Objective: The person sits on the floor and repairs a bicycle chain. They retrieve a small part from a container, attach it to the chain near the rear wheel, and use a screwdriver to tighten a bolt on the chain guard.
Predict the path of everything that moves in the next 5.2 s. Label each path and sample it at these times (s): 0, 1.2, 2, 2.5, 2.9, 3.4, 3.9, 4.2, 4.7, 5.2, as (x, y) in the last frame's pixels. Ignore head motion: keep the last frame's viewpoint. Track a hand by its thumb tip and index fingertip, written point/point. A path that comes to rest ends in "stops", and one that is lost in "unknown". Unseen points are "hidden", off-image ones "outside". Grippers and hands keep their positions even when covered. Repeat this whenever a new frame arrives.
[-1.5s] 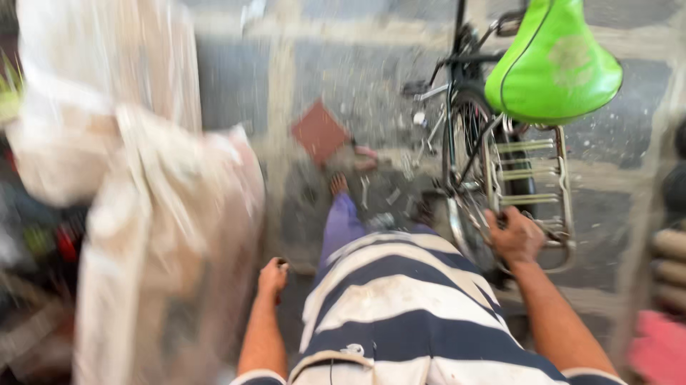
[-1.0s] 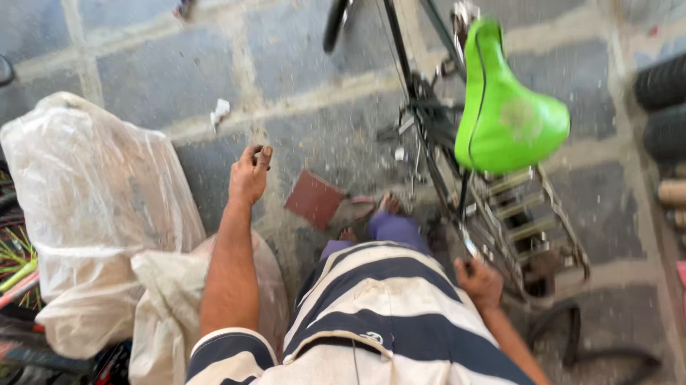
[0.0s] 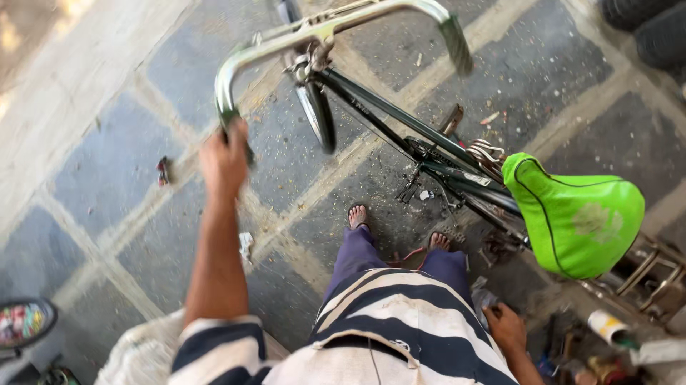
green bicycle with bright green saddle: (439, 160) (434, 163) (437, 176) stops
red-handled screwdriver: hidden hidden (323, 337) (388, 174) (448, 209) (453, 267) (444, 275) stops
red-handled pliers: hidden hidden hidden hidden hidden hidden (419, 258) (419, 258) (436, 260) (445, 266)
left hand: (241, 122)/(245, 140) (299, 173)/(299, 181) (361, 322)/(366, 321) (396, 143)/(397, 144) (398, 162)/(398, 159) (390, 184)/(388, 180) (388, 190)/(384, 186) (388, 188)/(384, 185) (378, 190)/(374, 187) (391, 191)/(387, 185)
right hand: (479, 300)/(488, 303) (474, 270)/(483, 271) (458, 331)/(451, 331) (380, 184)/(381, 183) (445, 220)/(448, 217) (449, 265)/(448, 270) (445, 274)/(447, 281) (420, 264)/(427, 265) (435, 270)/(440, 275) (418, 274)/(420, 271)

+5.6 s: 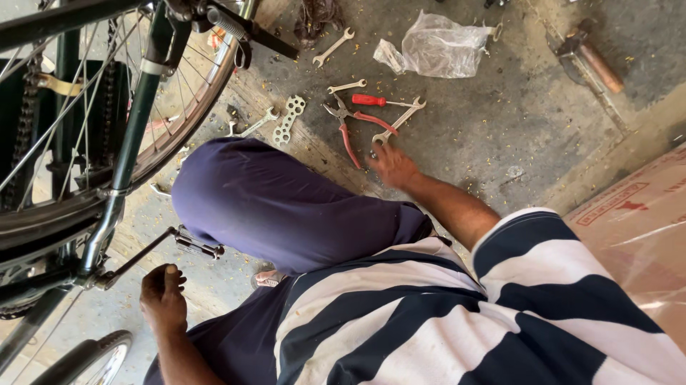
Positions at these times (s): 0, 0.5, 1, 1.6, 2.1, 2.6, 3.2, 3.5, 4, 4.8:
left hand: (172, 267)/(169, 267) (179, 273)/(175, 274) (184, 273)/(179, 276) (67, 299)/(76, 288) (44, 272)/(55, 245) (51, 262)/(45, 255) (81, 253)/(56, 249) (82, 251)/(62, 248) (74, 253)/(60, 250) (81, 254)/(64, 249)
right hand: (372, 174)/(369, 166) (403, 216)/(403, 210) (393, 186)/(395, 172) (366, 140)/(365, 123) (365, 139)/(367, 124) (353, 132)/(356, 119) (385, 128)/(391, 118) (385, 127)/(391, 118) (385, 123)/(393, 117) (179, 101)/(130, 68)

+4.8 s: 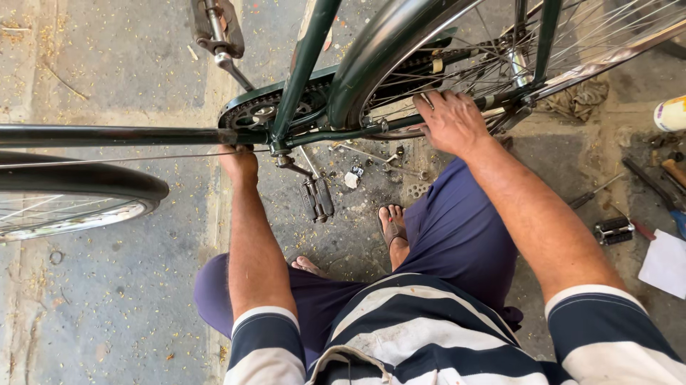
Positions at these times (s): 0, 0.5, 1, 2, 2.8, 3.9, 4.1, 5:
left hand: (238, 138)/(237, 127) (236, 132)/(235, 129) (238, 133)/(236, 125) (237, 143)/(231, 127) (235, 140)/(233, 128) (235, 143)/(225, 129) (236, 143)/(226, 129) (256, 188)/(238, 181)
right hand: (421, 129)/(420, 95) (423, 133)/(430, 102) (420, 133)/(439, 101) (444, 100)/(447, 89) (436, 120)/(443, 90) (434, 121)/(447, 93) (434, 121)/(447, 95) (484, 253)/(492, 246)

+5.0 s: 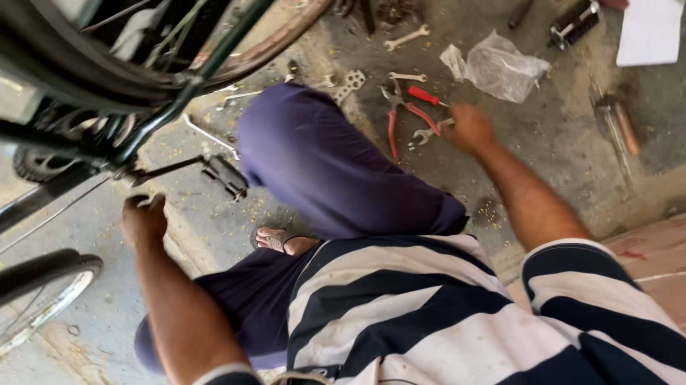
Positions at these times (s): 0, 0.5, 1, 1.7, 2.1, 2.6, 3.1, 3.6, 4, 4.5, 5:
clear plastic bag: (504, 68) (504, 68) (504, 68) (552, 49) (540, 51) (534, 56) (540, 40) (597, 43) (524, 55) (517, 61) (514, 113)
small metal clamp bracket: hidden hidden hidden hidden hidden hidden hidden hidden (512, 106) (502, 114) (513, 171)
left hand: (164, 191)/(143, 193) (181, 218)/(161, 217) (194, 220)/(175, 220) (201, 219)/(179, 220) (197, 231)/(174, 232) (176, 242)/(152, 244) (171, 234)/(151, 238) (168, 240)/(149, 247) (167, 237)/(150, 247) (173, 239)/(155, 244) (170, 212)/(156, 217)
right hand: (437, 123)/(443, 110) (400, 159)/(403, 145) (444, 102)/(452, 67) (509, 67)/(531, 49) (528, 59)/(549, 48) (554, 62)/(563, 49) (553, 48)/(564, 39) (613, 56)/(590, 69) (521, 79)/(534, 72) (507, 91)/(516, 89) (512, 142)/(518, 151)

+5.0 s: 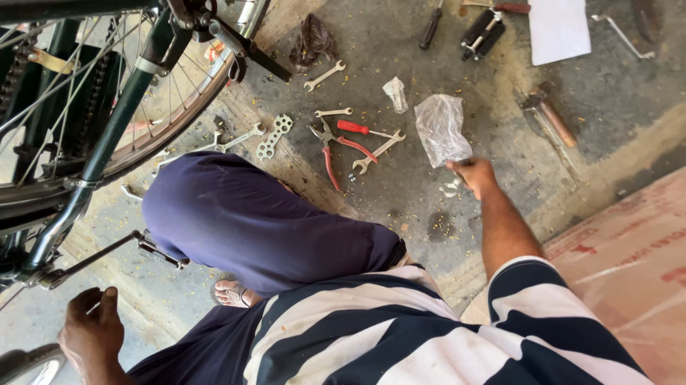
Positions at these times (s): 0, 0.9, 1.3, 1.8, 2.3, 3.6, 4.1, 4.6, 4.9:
clear plastic bag: (442, 129) (328, 246) hidden hidden hidden hidden hidden hidden hidden
small metal clamp bracket: (453, 184) (102, 232) (39, 268) outside outside outside outside outside outside
left hand: (109, 294)/(97, 301) (63, 330)/(56, 321) (23, 312)/(12, 313) outside outside outside outside outside outside
right hand: (447, 157)/(455, 164) (101, 261)/(119, 244) (234, 229)/(234, 222) (203, 261)/(201, 247) outside outside outside outside outside

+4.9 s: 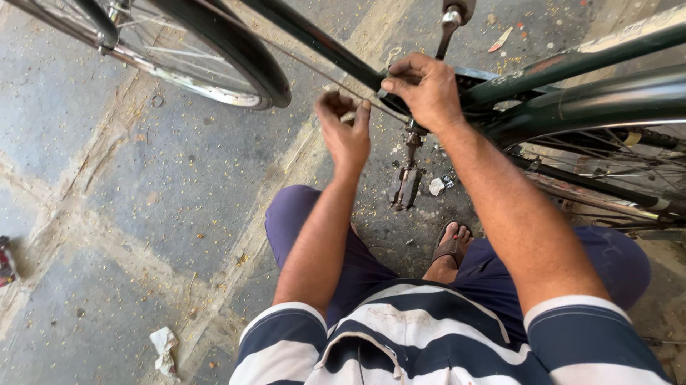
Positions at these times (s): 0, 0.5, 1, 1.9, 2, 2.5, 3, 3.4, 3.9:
small metal clamp bracket: (390, 62) (387, 77) (386, 77) (385, 81) (383, 84) (389, 78) (398, 69) stops
left hand: (374, 103)/(342, 91) (375, 106)/(378, 82) (376, 105)/(379, 88) (374, 100)/(375, 91) (374, 100)/(376, 90) (382, 101)/(385, 85) (397, 91)/(389, 76) (401, 92)/(392, 78) (402, 84)/(386, 70)
right hand: (385, 85)/(393, 74) (387, 97)/(391, 77) (384, 101)/(392, 83) (386, 105)/(393, 86) (393, 126)/(397, 106) (414, 105)/(415, 89) (424, 73)/(419, 62) (415, 61)/(417, 54) (413, 57)/(422, 57)

